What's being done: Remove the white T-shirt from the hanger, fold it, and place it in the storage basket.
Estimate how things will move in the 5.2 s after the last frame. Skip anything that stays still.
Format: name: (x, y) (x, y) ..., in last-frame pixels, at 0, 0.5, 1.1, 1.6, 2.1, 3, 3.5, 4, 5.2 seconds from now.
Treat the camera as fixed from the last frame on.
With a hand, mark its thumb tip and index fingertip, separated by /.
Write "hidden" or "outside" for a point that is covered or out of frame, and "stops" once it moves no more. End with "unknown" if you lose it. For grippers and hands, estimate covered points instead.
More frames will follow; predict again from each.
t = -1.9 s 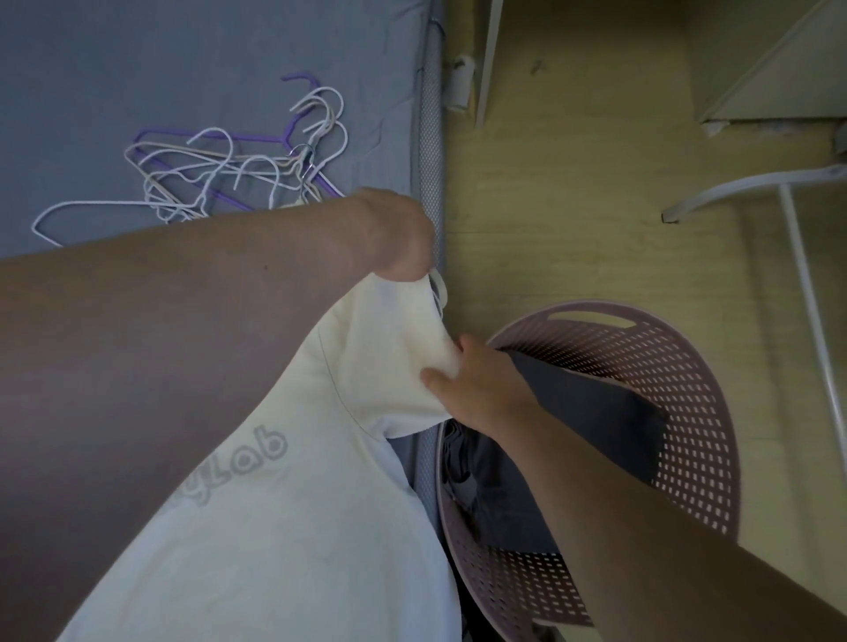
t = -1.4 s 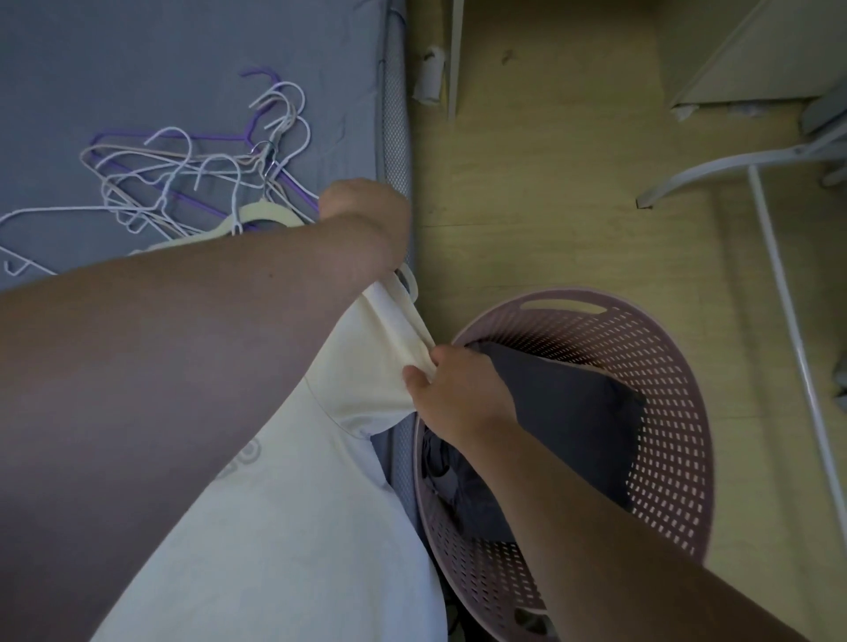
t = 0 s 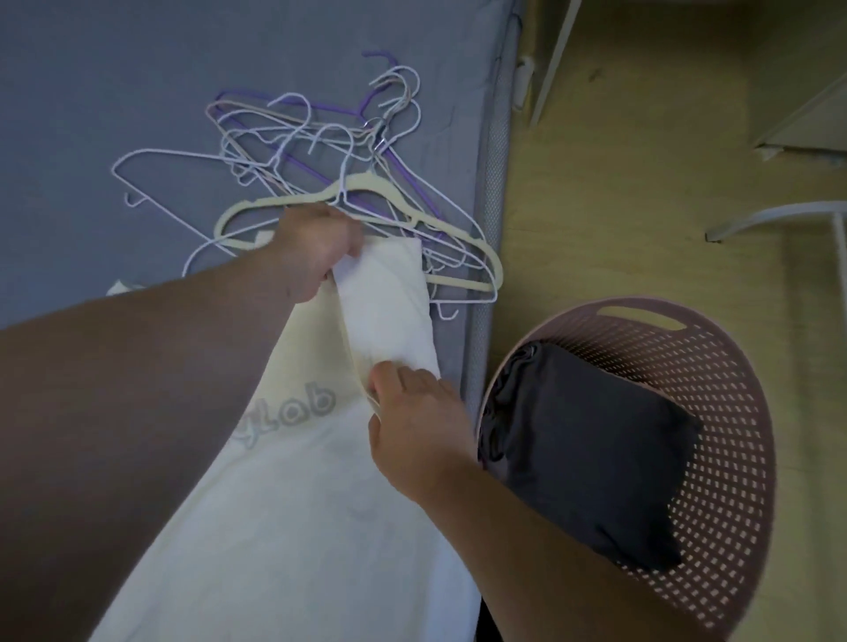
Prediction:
white printed T-shirt: (311, 503) (267, 491) (246, 511) (261, 507) (249, 523) (226, 538) (230, 541) (217, 556) (268, 590)
left hand: (359, 254)/(359, 240) (190, 318)/(178, 313) (33, 439)/(49, 452) outside outside outside outside outside outside
right hand: (383, 431)/(380, 398) (271, 391)/(291, 379) (127, 431)/(136, 395) (130, 463)/(142, 396) (147, 465)/(150, 395) (178, 452)/(163, 391) (170, 509)/(152, 395) (159, 512)/(144, 396) (407, 565)/(456, 487)

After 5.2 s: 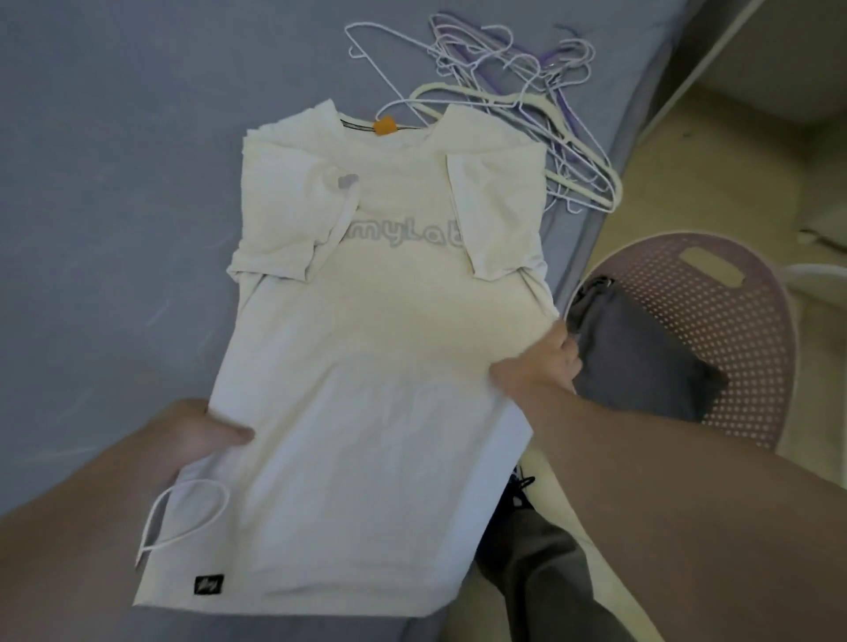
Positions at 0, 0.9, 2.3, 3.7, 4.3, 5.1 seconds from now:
white printed T-shirt: (377, 357) (388, 369) (403, 205) (398, 215) (429, 15) (434, 290)
left hand: (255, 445)/(222, 427) (308, 527)/(293, 490) (224, 104)/(227, 86) (290, 121)/(285, 113) outside (369, 366)/(350, 328)
right hand: (503, 368)/(559, 324) (516, 564)/(525, 558) (570, 107)/(558, 95) (484, 128)/(491, 118) outside (579, 384)/(562, 374)

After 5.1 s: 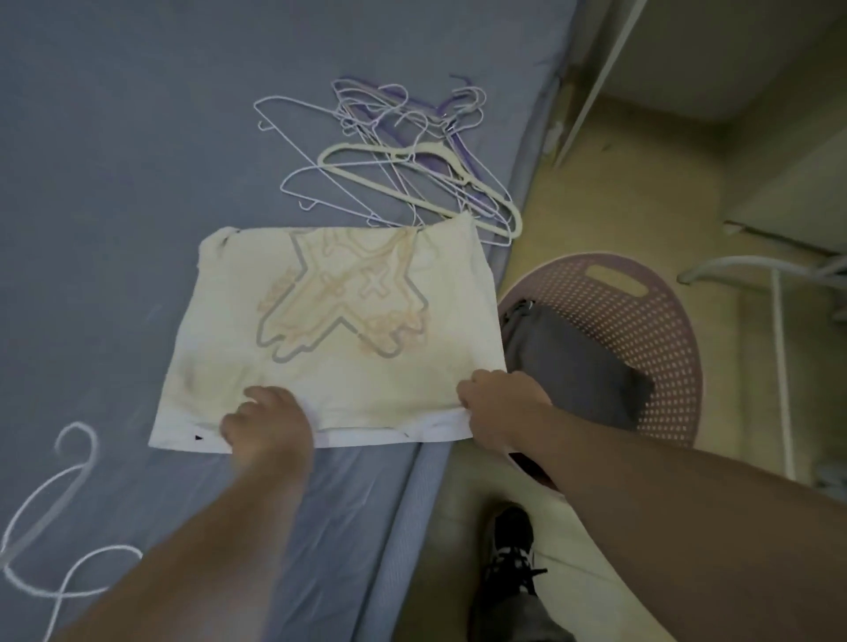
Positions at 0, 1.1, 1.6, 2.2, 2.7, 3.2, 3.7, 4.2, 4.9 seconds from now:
white printed T-shirt: (337, 338) (438, 326) (433, 333) (459, 320) (498, 292) (407, 296) (378, 307) (373, 319) (386, 316)
left hand: (284, 418)/(266, 384) (495, 210)/(487, 214) (503, 218)/(490, 217) (534, 212)/(517, 209) (543, 183)/(542, 183) (360, 191)/(359, 195) (301, 216)/(300, 210) (321, 241)/(330, 227) (398, 240)/(406, 205)
right hand: (482, 407)/(468, 399) (489, 353)/(498, 363) (500, 361)/(504, 372) (534, 344)/(528, 357) (606, 309)/(612, 316) (362, 351)/(354, 332) (337, 333)/(343, 335) (431, 309)/(455, 319) (402, 379)/(428, 390)

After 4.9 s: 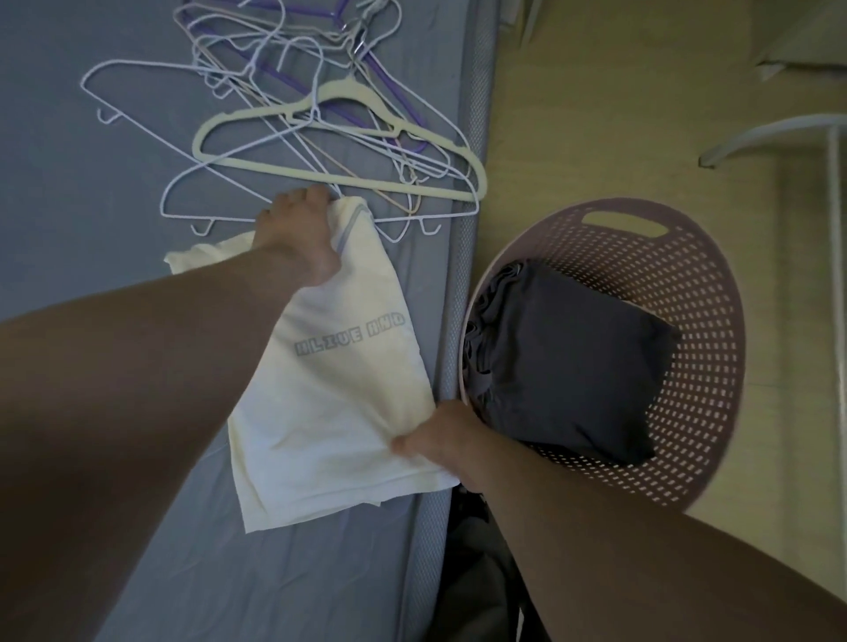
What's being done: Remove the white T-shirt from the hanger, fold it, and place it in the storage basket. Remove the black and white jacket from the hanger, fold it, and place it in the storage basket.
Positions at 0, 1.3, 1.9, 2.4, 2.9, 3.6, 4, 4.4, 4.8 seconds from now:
white printed T-shirt: (333, 371) (471, 349) (683, 382) (619, 365) (596, 359) (623, 384) stops
left hand: (325, 254)/(323, 198) (384, 255)/(355, 247) (576, 284)/(576, 275) (555, 303)/(572, 281) (506, 405)/(552, 314) (539, 392)/(533, 368) (804, 375)/(783, 385) unknown
right hand: (369, 452)/(411, 429) (561, 383)/(564, 367) (753, 361)/(768, 355) (672, 372)/(697, 306) (619, 433)/(621, 334) (626, 420)/(630, 356) outside unknown

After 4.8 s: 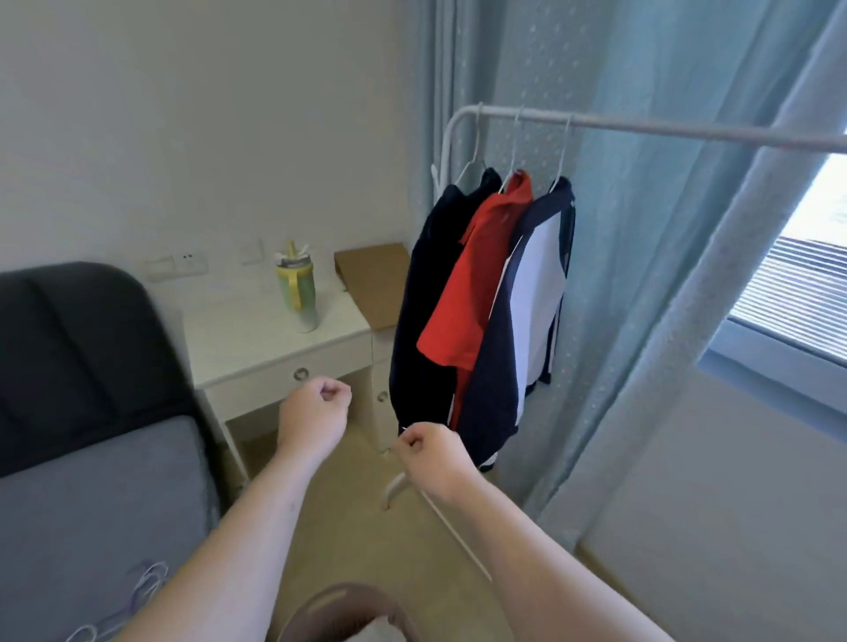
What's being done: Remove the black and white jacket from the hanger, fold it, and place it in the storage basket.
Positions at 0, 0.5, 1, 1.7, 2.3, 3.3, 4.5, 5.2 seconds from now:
black and white zip jacket: (523, 311) (523, 311) (523, 311) (532, 317) (562, 328) (632, 417) (413, 436) (346, 428)
white wire hanger: (559, 175) (559, 175) (559, 175) (557, 180) (579, 168) (533, 244) (323, 304) (272, 293)
left hand: (343, 388)/(352, 395) (408, 267)/(413, 273) (453, 244)/(460, 251) (479, 220)/(484, 226) (465, 227)/(470, 232) (540, 297)/(521, 276) (346, 270)/(336, 294) (289, 249)/(267, 254)
right hand: (398, 442)/(401, 460) (475, 289)/(472, 309) (526, 244)/(521, 248) (535, 245)/(545, 243) (595, 217)/(588, 227) (703, 270)/(693, 291) (465, 298)/(472, 319) (422, 330)/(439, 267)

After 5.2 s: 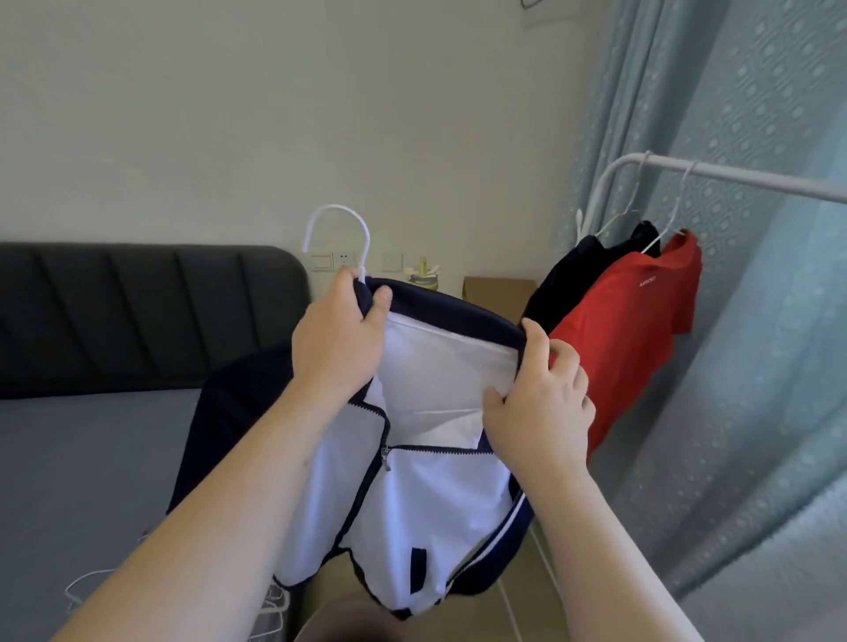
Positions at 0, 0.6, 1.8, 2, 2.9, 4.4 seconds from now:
black and white zip jacket: (397, 457) (395, 453) (396, 446) (390, 447) (393, 450) (282, 501)
white wire hanger: (373, 311) (370, 314) (360, 316) (351, 313) (353, 312) (310, 372)
left hand: (382, 280)/(366, 279) (374, 283)/(356, 299) (360, 276)/(346, 291) (353, 271)/(337, 287) (347, 267)/(328, 279) (274, 363)/(270, 309)
right hand: (494, 386)/(529, 326) (570, 386)/(564, 366) (549, 369)/(549, 347) (548, 374)/(540, 348) (525, 385)/(543, 366) (473, 355)/(448, 381)

